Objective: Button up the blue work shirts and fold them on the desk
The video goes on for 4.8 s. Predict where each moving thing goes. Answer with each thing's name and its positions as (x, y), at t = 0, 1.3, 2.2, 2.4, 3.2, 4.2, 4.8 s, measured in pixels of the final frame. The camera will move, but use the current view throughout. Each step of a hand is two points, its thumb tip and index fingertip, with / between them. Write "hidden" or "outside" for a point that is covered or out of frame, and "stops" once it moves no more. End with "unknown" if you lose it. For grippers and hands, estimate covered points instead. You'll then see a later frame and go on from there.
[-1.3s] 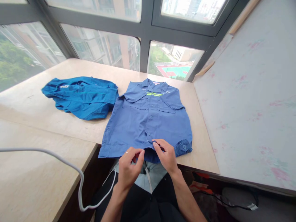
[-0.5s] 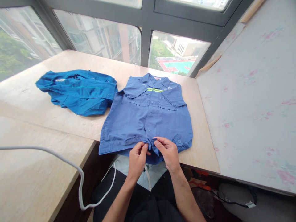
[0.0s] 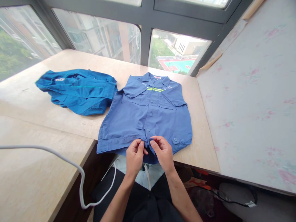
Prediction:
left hand: (145, 142)/(145, 144) (154, 147)/(150, 139) (148, 142)/(151, 138) (146, 140)/(149, 138) (143, 141)/(145, 138) (150, 137)/(150, 129) (150, 132)/(150, 127)
right hand: (152, 141)/(151, 139) (156, 145)/(150, 144) (154, 139)/(151, 141) (153, 139)/(151, 142) (149, 136)/(152, 142) (154, 133)/(146, 128) (152, 128)/(151, 129)

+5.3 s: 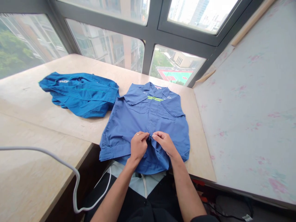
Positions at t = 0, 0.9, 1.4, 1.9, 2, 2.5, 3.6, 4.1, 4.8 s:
left hand: (146, 136)/(151, 136) (149, 138)/(149, 134) (146, 138)/(150, 136) (145, 138)/(148, 131) (145, 138)/(148, 131) (146, 138)/(148, 135) (146, 138)/(147, 138) (146, 138)/(146, 139) (143, 139)/(144, 140)
right hand: (153, 135)/(151, 137) (150, 135)/(148, 136) (152, 136)/(149, 134) (148, 140)/(146, 135) (148, 139)/(146, 135) (149, 139)/(147, 135) (151, 140)/(148, 137) (151, 140)/(149, 139) (166, 133)/(166, 133)

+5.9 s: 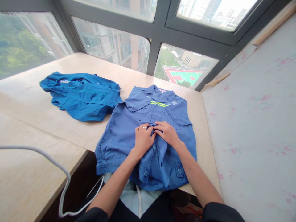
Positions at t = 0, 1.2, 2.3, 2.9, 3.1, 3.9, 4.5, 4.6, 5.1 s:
left hand: (155, 133)/(154, 128) (151, 129)/(154, 129) (151, 132)/(154, 131) (151, 131)/(154, 131) (151, 131)/(154, 131) (148, 130)/(150, 125) (156, 125)/(155, 122) (156, 124)/(156, 122) (157, 123)/(158, 124)
right hand: (155, 131)/(153, 129) (156, 130)/(155, 130) (156, 131)/(153, 130) (154, 133)/(152, 130) (155, 133)/(153, 131) (168, 130)/(168, 130) (158, 128)/(157, 125) (159, 127)/(158, 123) (161, 124)/(160, 125)

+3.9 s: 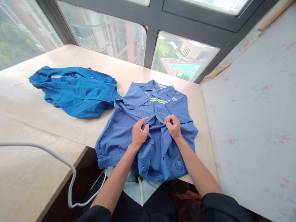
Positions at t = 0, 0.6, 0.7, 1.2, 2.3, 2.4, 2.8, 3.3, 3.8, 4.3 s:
left hand: (147, 125)/(149, 120) (155, 119)/(154, 117) (155, 118)/(155, 116) (156, 118)/(157, 118) (156, 117)/(161, 117) (153, 115)/(158, 114) (151, 114)/(156, 111) (151, 116)/(153, 109) (151, 110)/(149, 113) (154, 112)/(152, 116)
right hand: (167, 124)/(167, 124) (157, 122)/(156, 119) (158, 122)/(157, 117) (161, 118)/(159, 120) (165, 117)/(164, 119) (169, 117)/(167, 117) (170, 117)/(168, 117) (170, 118)/(163, 113) stops

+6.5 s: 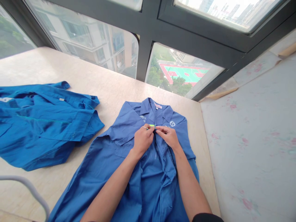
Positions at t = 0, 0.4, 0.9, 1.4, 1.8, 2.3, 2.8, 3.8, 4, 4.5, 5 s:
periwinkle blue work shirt with neon stripes: (146, 162) (146, 162) (147, 162) (147, 163) (147, 163) (147, 163) (147, 164) (148, 156) (147, 157) (140, 164) (139, 172)
left hand: (151, 132)/(155, 130) (152, 132)/(156, 128) (151, 130)/(155, 129) (150, 130)/(154, 128) (150, 130)/(154, 129) (150, 130)/(154, 129) (148, 130)/(154, 130) (129, 116)/(128, 121) (131, 115)/(129, 122) (136, 119)/(136, 124) (132, 137)/(137, 136)
right hand: (157, 131)/(155, 128) (158, 130)/(156, 127) (157, 130)/(154, 126) (152, 132)/(153, 128) (154, 131)/(153, 130) (156, 129)/(154, 131) (157, 130)/(154, 132) (183, 126)/(179, 126) (181, 125)/(179, 125) (181, 121)/(175, 125) (168, 124)/(167, 123)

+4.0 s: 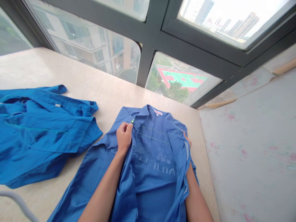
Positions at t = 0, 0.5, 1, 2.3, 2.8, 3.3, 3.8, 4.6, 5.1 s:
periwinkle blue work shirt with neon stripes: (147, 167) (142, 165) (142, 162) (22, 36) (85, 105) (96, 103) (14, 29) (43, 108) (43, 108)
left hand: (131, 124)/(130, 130) (136, 127)/(136, 131) (132, 146)/(136, 145) unknown
right hand: (181, 133)/(179, 132) (181, 130)/(175, 133) (169, 133)/(167, 131) (199, 154)/(192, 135) (115, 177)/(117, 170) (128, 178)/(128, 166) (127, 179)/(127, 168) (137, 189)/(137, 182) (194, 181)/(192, 174)

